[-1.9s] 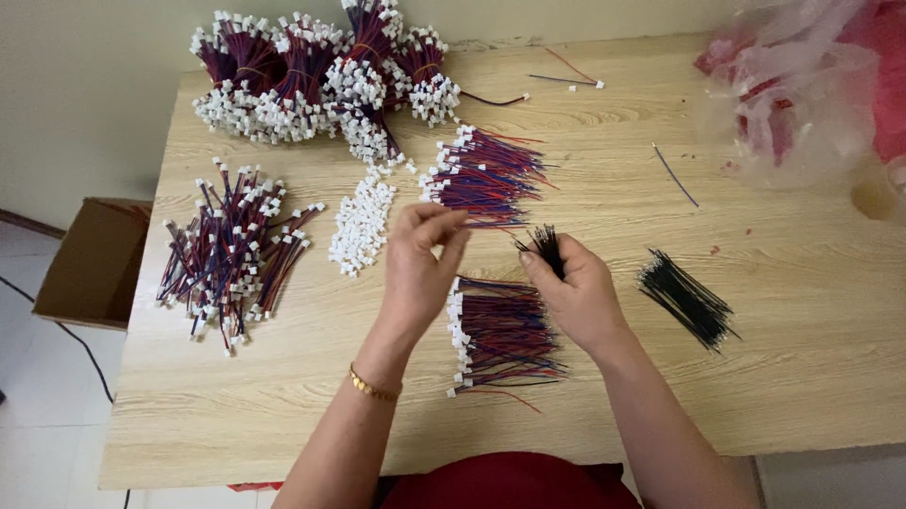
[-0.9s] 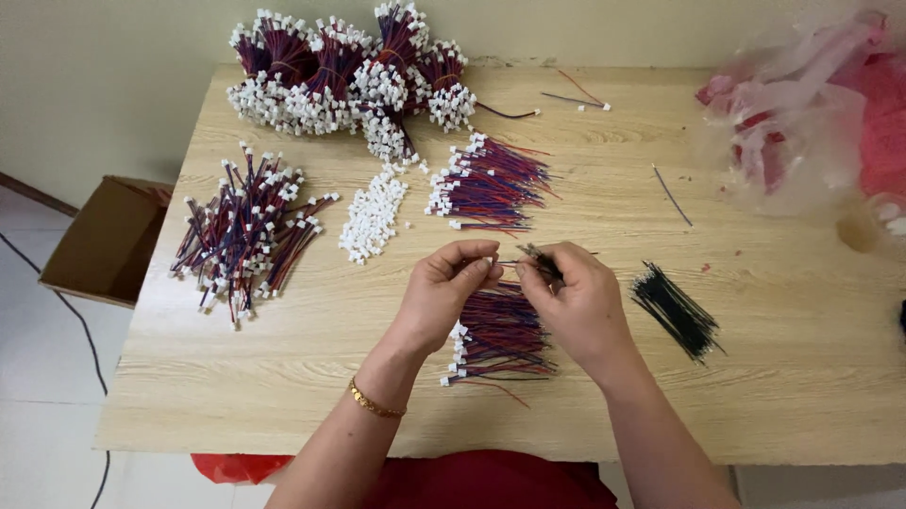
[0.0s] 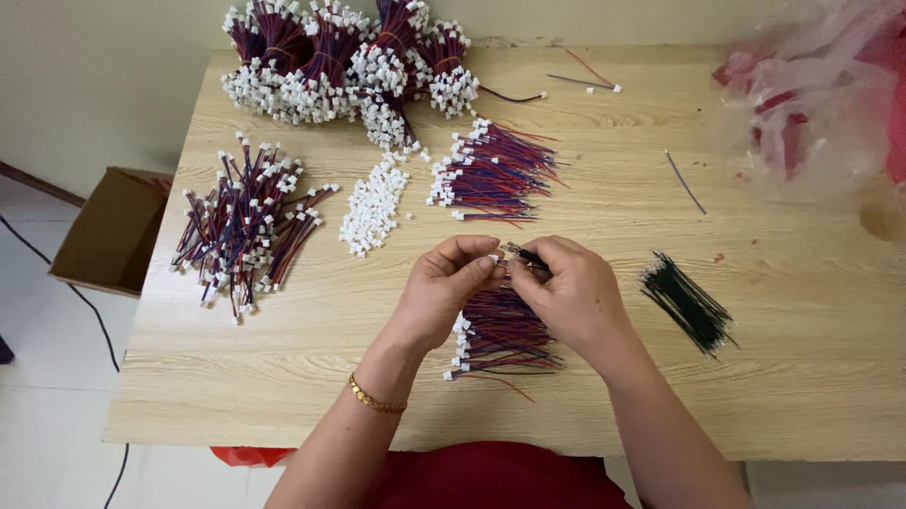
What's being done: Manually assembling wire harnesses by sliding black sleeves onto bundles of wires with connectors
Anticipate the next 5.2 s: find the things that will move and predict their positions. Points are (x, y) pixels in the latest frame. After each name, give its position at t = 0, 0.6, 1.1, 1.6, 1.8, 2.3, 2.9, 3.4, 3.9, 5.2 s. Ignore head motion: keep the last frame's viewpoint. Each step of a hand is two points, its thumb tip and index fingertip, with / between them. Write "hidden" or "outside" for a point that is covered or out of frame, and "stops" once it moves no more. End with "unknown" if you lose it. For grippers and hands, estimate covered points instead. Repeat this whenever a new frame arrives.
bundle of black wires: (531, 260) (522, 278) (603, 211) (528, 234) (528, 235) (522, 245) (523, 258) (515, 253) (511, 252) (590, 213)
red and blue wires with white connector: (503, 263) (497, 282) (483, 265) (483, 265) (483, 265) hidden hidden hidden hidden hidden
red and blue wires with white connector: hidden hidden (493, 213) (490, 211) (491, 211) (487, 244) (493, 262) (485, 262) (483, 262) (492, 267)
left hand: (490, 261)/(494, 244) (491, 279)/(494, 261) (454, 238)/(460, 225) (464, 221)/(467, 211) (466, 214)/(469, 209) (469, 235)/(479, 228) (481, 256)/(487, 256) (464, 253)/(476, 246) (463, 253)/(474, 248) (460, 242)/(458, 234)
right hand: (512, 259)/(515, 261) (506, 275)/(508, 271) (600, 209)/(584, 220) (528, 237)/(520, 250) (526, 236)/(519, 252) (513, 247)/(508, 255) (503, 260)/(503, 264) (499, 257)/(505, 255) (490, 258)/(498, 257) (584, 212)/(565, 220)

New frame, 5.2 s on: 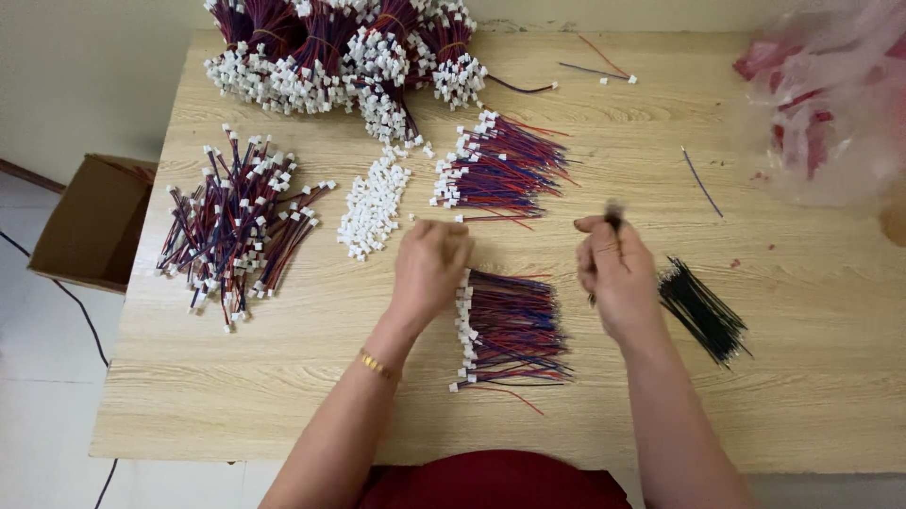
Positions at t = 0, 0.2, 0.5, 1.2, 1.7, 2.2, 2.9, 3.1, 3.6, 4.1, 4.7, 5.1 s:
bundle of black wires: (613, 222) (559, 242) (550, 248) (544, 259) (537, 261) (532, 262) (617, 229) (600, 217) (552, 225) (543, 234) (534, 263) (546, 262)
red and blue wires with white connector: (494, 218) (497, 219) (496, 228) (509, 266) (507, 264) (509, 272) (501, 275) (491, 263) (491, 263) (491, 263) hidden hidden
red and blue wires with white connector: hidden hidden hidden hidden hidden hidden hidden hidden hidden (485, 202) (508, 253) (513, 260)
left hand: (467, 245)/(466, 236) (472, 232)/(465, 218) (464, 230)/(463, 222) (493, 253)/(500, 253) (485, 256)/(497, 245) (490, 260)/(502, 250) (471, 260)/(468, 254) (454, 218)/(450, 202) (461, 198)/(460, 190) (460, 205)/(463, 190) (499, 257)/(506, 247) (503, 253)/(509, 251)
right hand: (606, 221)/(584, 228) (552, 244)/(541, 254) (544, 253)/(539, 268) (516, 267)/(520, 265) (518, 263)/(521, 258) (516, 264)/(524, 262) (596, 223)/(575, 231) (599, 220)/(578, 228) (554, 231)/(541, 240) (542, 241)/(533, 252) (523, 263)/(518, 265) (520, 264)/(519, 264)

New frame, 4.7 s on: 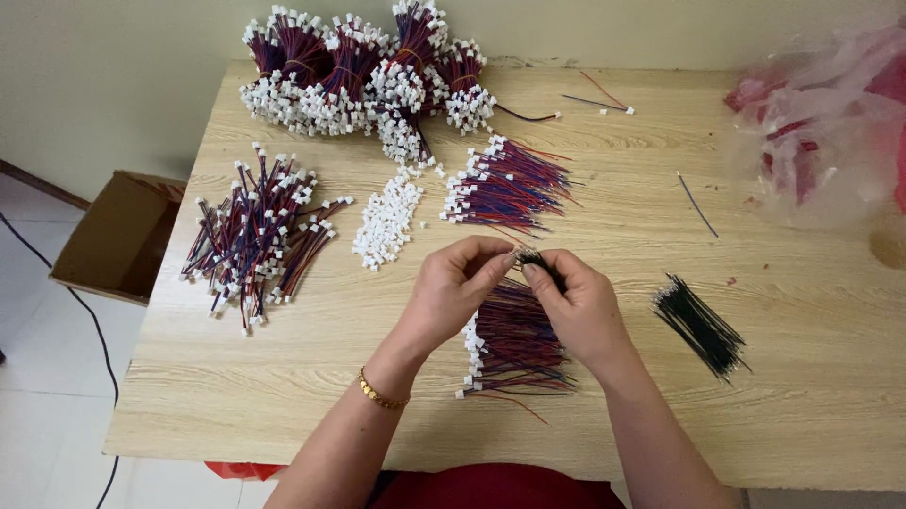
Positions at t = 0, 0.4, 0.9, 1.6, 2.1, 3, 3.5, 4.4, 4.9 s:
bundle of black wires: (539, 266) (551, 265) (552, 264) (551, 268) (548, 268) (540, 269) (541, 265) (612, 210) (567, 220)
left hand: (506, 258)/(513, 250) (510, 256)/(516, 254) (509, 257)/(515, 257) (501, 255)/(511, 256) (502, 259)/(513, 259) (500, 259)/(507, 254) (501, 260)/(501, 249) (476, 240)/(477, 235) (477, 189)/(475, 187)
right hand: (528, 266)/(524, 268) (526, 266)/(525, 267) (530, 266)/(530, 268) (529, 268)/(532, 267) (525, 269)/(533, 272) (523, 268)/(532, 266) (520, 261)/(529, 264) (605, 209)/(585, 215) (563, 224)/(552, 233)

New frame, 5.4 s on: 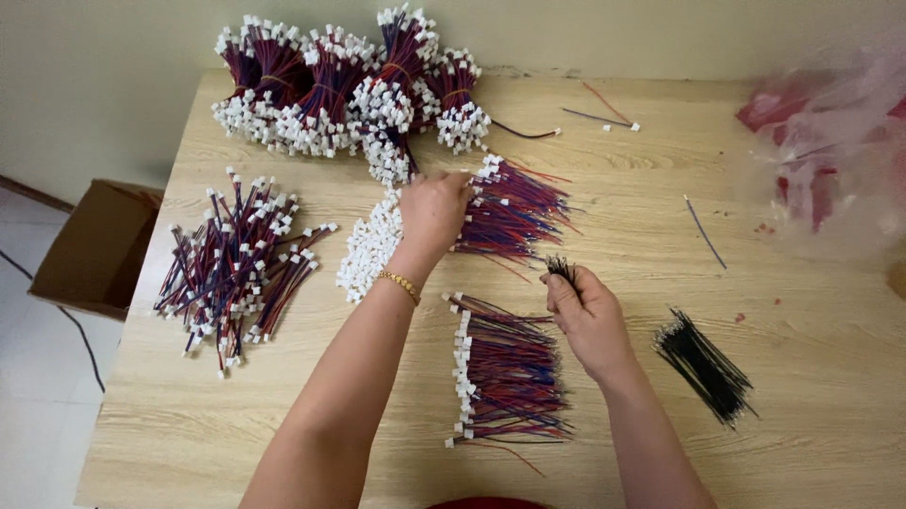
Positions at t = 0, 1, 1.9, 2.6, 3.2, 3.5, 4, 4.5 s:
bundle of black wires: (562, 271) (536, 308) (539, 328) (535, 321) (527, 311) (634, 273) (557, 270) (537, 290)
red and blue wires with white connector: (495, 198) (514, 319) (506, 335) (510, 334) (505, 328) (510, 321) (493, 312) hidden
red and blue wires with white connector: hidden hidden hidden hidden hidden hidden (490, 200) (498, 290)
left hand: (469, 192)/(469, 184) (504, 315)/(510, 303) (488, 315)/(499, 303) (493, 319)/(503, 307) (499, 315)/(508, 306) (482, 309)/(484, 301) (468, 197)/(469, 193) (486, 286)/(489, 269)
right hand: (557, 277)/(545, 283) (530, 311)/(526, 332) (523, 326)/(527, 324) (518, 325)/(526, 322) (510, 317)/(512, 315) (617, 267)/(596, 274) (557, 274)/(543, 281) (533, 291)/(528, 309)

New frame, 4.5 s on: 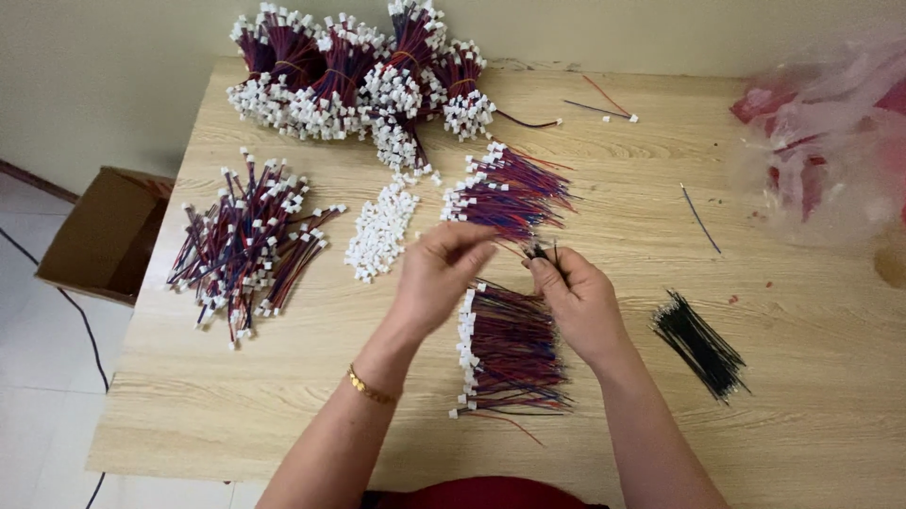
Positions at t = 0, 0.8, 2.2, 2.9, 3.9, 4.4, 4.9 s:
bundle of black wires: (541, 256) (543, 278) (535, 279) (624, 242) (552, 249) (532, 284) (546, 284)
red and blue wires with white connector: (507, 245) (509, 285) (507, 285) (513, 290) (501, 283) hidden hidden
red and blue wires with white connector: hidden hidden hidden hidden (488, 183) (510, 276) (508, 283)
left hand: (493, 250)/(496, 234) (501, 273)/(508, 271) (494, 279)/(497, 262) (483, 282)/(487, 272) (454, 187)/(455, 178) (501, 277)/(506, 268) (491, 273)/(501, 271)
right hand: (537, 256)/(532, 275) (523, 277)/(522, 287) (517, 285)/(523, 283) (606, 233)/(585, 240) (551, 250)/(539, 257) (522, 279)/(515, 281) (520, 284)/(523, 287)

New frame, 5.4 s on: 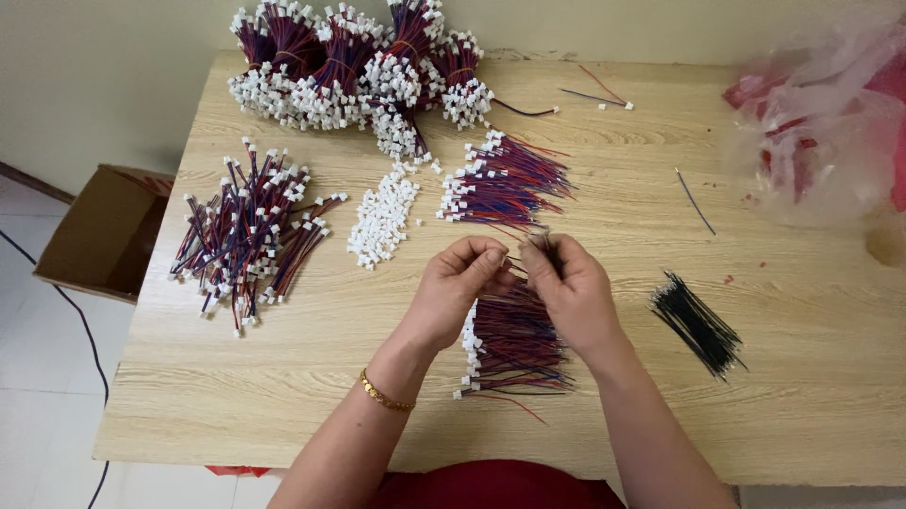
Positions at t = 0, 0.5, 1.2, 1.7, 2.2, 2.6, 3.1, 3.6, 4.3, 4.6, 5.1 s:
bundle of black wires: (546, 252) (546, 258) (534, 259) (532, 252) (594, 205) (558, 218) (547, 238) (547, 262) (542, 258) stops
red and blue wires with white connector: hidden hidden hidden hidden hidden (488, 173) (512, 219) (524, 250) (515, 263) stops
left hand: (494, 251)/(503, 253) (490, 249)/(500, 247) (496, 250)/(501, 249) (501, 252)/(505, 251) (458, 195)/(461, 181) (461, 174)/(462, 164) (491, 234)/(503, 223) (500, 252)/(508, 248) stops
right hand: (525, 250)/(523, 259) (519, 260)/(521, 264) (512, 261)/(516, 258) (512, 254)/(517, 253) (591, 204)/(572, 216) (552, 223)/(545, 233) (537, 242)/(534, 256) (525, 261)/(523, 264) (521, 261)/(533, 254) (527, 257)/(531, 254) (518, 263)/(526, 258)

